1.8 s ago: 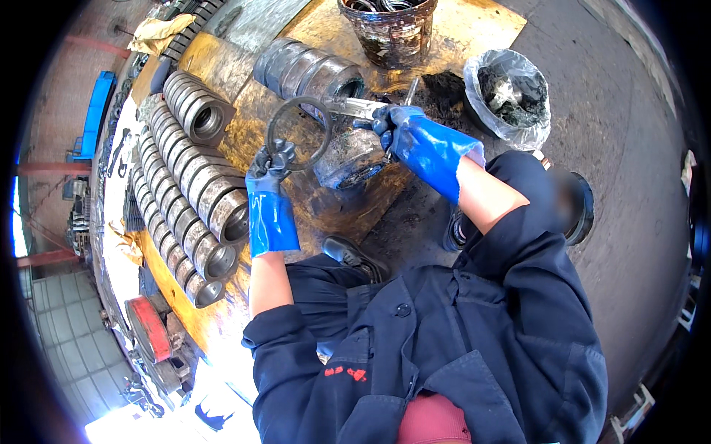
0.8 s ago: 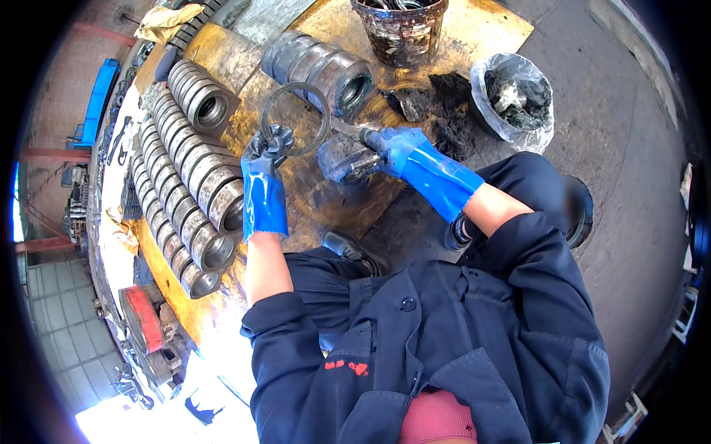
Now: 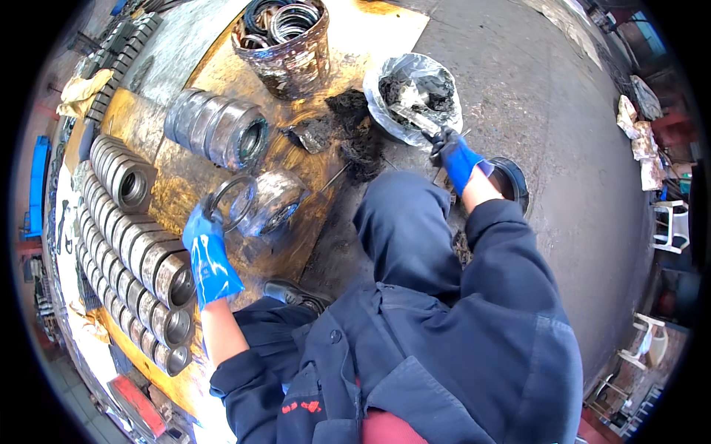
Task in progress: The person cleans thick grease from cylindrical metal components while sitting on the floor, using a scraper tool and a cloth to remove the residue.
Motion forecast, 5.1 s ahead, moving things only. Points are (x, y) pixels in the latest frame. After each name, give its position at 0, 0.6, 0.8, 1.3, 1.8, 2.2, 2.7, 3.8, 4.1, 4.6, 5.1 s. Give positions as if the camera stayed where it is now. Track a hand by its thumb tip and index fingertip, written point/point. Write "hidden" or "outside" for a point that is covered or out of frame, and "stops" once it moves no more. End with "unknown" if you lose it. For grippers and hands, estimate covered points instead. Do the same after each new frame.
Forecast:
thin greasy metal ring: (232, 203) (231, 204) (230, 202) (223, 205) (223, 204) (224, 197) (216, 204) (232, 240) (221, 238) (205, 228) (188, 222)
flat metal scraper with T-handle: (422, 122) (450, 147) (438, 104) (269, 168) (263, 176) (247, 158) (220, 189) (235, 206) (235, 190) (248, 171) (251, 180)
left hand: (212, 211)/(206, 199) (211, 211)/(205, 199) (208, 208)/(209, 199) (208, 202)/(199, 191) (223, 224)/(219, 217) (216, 219)/(216, 213) (206, 210)/(209, 205) (214, 223)/(216, 215) (201, 221)/(203, 214) (176, 223)/(181, 216) (159, 225)/(169, 212)
right hand: (440, 122)/(432, 123) (483, 157)/(474, 160) (468, 84)/(456, 95) (275, 147)/(277, 157) (281, 164)/(285, 171) (257, 148)/(254, 158) (248, 176)/(248, 176) (288, 204)/(249, 195) (264, 181)/(254, 173) (265, 158)/(268, 159) (271, 151)/(267, 160)

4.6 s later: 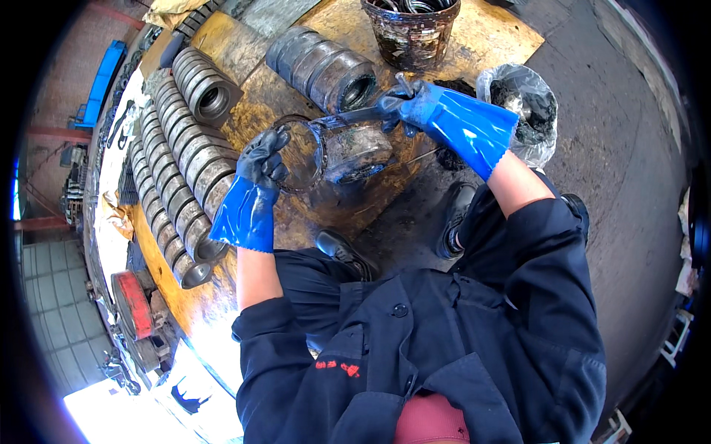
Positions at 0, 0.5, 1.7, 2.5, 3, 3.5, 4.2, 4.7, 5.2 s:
thin greasy metal ring: (295, 153) (281, 141) (267, 112) (288, 119) (303, 114) (310, 107) (316, 150) (308, 157) (300, 140)
flat metal scraper with T-handle: (361, 115) (361, 125) (392, 125) (488, 122) (379, 112) (347, 125) (336, 145) (350, 130) (362, 120)
left hand: (268, 138)/(275, 134) (250, 134)/(264, 126) (231, 136)/(237, 109) (262, 121)/(265, 106) (285, 120)/(282, 103) (302, 127)/(301, 112) (297, 133)/(301, 124) (294, 132)/(301, 130) (276, 124)/(282, 120)
right hand: (384, 109)/(383, 112) (391, 106)/(382, 113) (439, 134)/(403, 148) (472, 142)/(475, 137) (418, 103)/(409, 108) (384, 114)/(377, 121) (383, 176)/(359, 150) (383, 152)/(371, 130) (386, 113)/(392, 128)

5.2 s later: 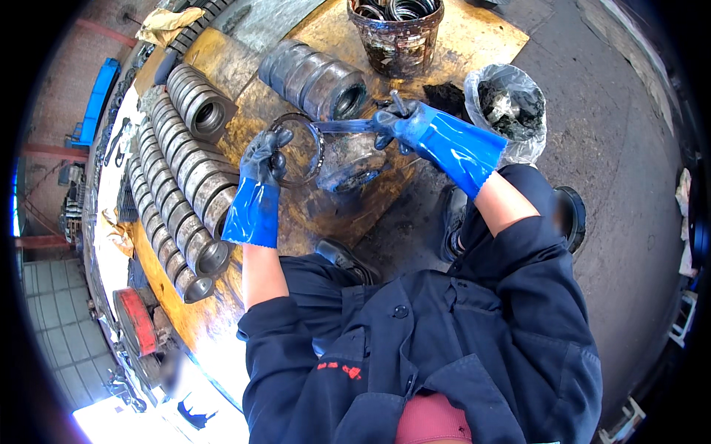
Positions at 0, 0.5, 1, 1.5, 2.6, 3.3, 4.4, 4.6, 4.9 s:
thin greasy metal ring: (294, 150) (289, 145) (281, 138) (271, 131) (282, 133) (273, 127) (309, 160) (311, 158) (312, 148)
flat metal scraper with T-handle: (353, 127) (357, 136) (358, 148) (349, 155) (487, 135) (356, 137) (411, 101) (484, 102) (489, 118)
left hand: (271, 135)/(276, 131) (258, 135)/(267, 129) (253, 132)/(260, 125) (249, 135)/(251, 120) (253, 135)/(259, 120) (243, 136)/(247, 122) (295, 144)/(302, 133) stops
right hand: (375, 119)/(382, 133) (382, 125)/(383, 139) (384, 133)/(380, 143) (382, 142)/(370, 150) (476, 138)/(478, 140) (400, 140)/(383, 141) (440, 111)/(426, 114) (477, 120)/(483, 120) (463, 134)/(469, 128)

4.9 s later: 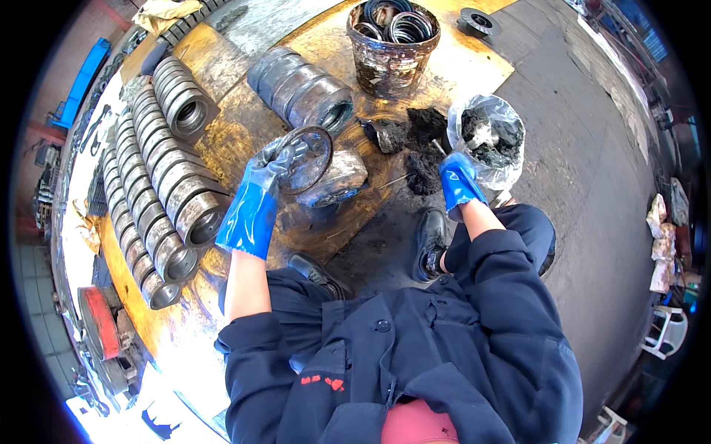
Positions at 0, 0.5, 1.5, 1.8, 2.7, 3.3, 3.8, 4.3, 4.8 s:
thin greasy metal ring: (302, 160) (310, 135) hidden hidden hidden hidden hidden hidden hidden
flat metal scraper with T-handle: (471, 144) (355, 144) (411, 2) (414, 10) (400, 145) (433, 97) (392, 131) (373, 156) (373, 167)
greasy cylindrical metal housing: (332, 180) (332, 180) (332, 180) (332, 180) (338, 176) (330, 172) (325, 161) stops
left hand: (284, 151)/(290, 142) (305, 143)/(303, 126) (286, 139)/(280, 127) (279, 134)/(278, 128) (318, 194)/(300, 169) (306, 180)/(294, 158) (307, 162)/(294, 149) (243, 148)/(243, 147) (234, 157)/(224, 153)
right hand: (445, 158)/(451, 153) (385, 144)/(366, 148) (417, 5)/outside (441, 13)/(416, 19) (409, 147)/(409, 153) (446, 116)/(445, 106) (409, 139)/(407, 139) (392, 158)/(391, 152) (393, 165)/(388, 161)

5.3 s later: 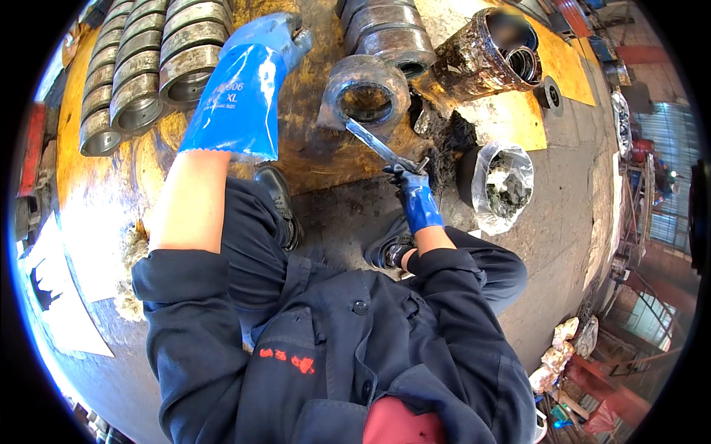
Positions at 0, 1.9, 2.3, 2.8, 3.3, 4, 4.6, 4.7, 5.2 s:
flat metal scraper with T-handle: (378, 147) (398, 106) (365, 97) (351, 91) (378, 127) (369, 127) (462, 118) (510, 129) (509, 165)
left hand: (300, 31)/(287, 19) (312, 34)/(300, 29) (304, 32)/(290, 27) (303, 28)/(290, 24) (308, 29)/(297, 21) (313, 33)/(302, 27) (306, 36)/(297, 31) (304, 36)/(296, 27) (310, 42)/(300, 33)
right hand: (393, 163)/(392, 159) (420, 133)/(418, 125) (388, 105)/(389, 101) (364, 90)/(372, 85) (397, 126)/(399, 124) (381, 119)/(385, 121) (502, 133)/(493, 135) (536, 153)/(527, 154) (488, 165)/(488, 168)

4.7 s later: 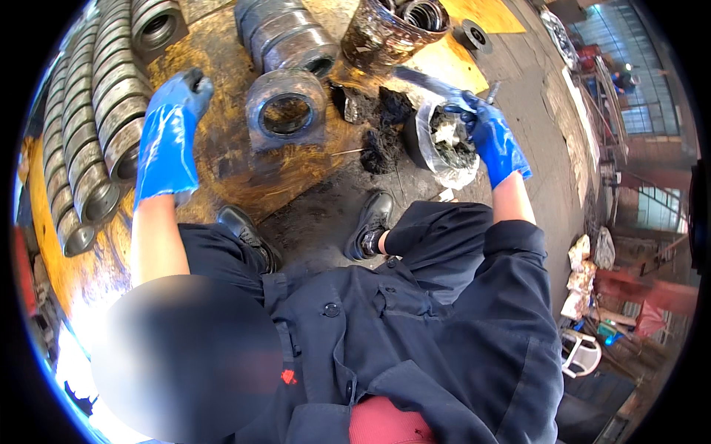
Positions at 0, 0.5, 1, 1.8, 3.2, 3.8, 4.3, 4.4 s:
flat metal scraper with T-handle: (433, 85) (455, 121) (403, 123) (334, 145) (283, 137) (284, 146) (267, 139) (276, 162)
left hand: (208, 80)/(200, 75) (214, 84)/(205, 79) (212, 82)/(204, 77) (208, 85)/(204, 81) (199, 80)/(189, 82) (197, 82)/(184, 94) stops
right hand: (467, 98)/(459, 103) (434, 129)/(436, 131) (399, 132)/(396, 130) (356, 144)/(352, 147) (291, 142)/(292, 135) (288, 153)/(292, 148) (273, 150)/(277, 146) (284, 166)/(287, 164)

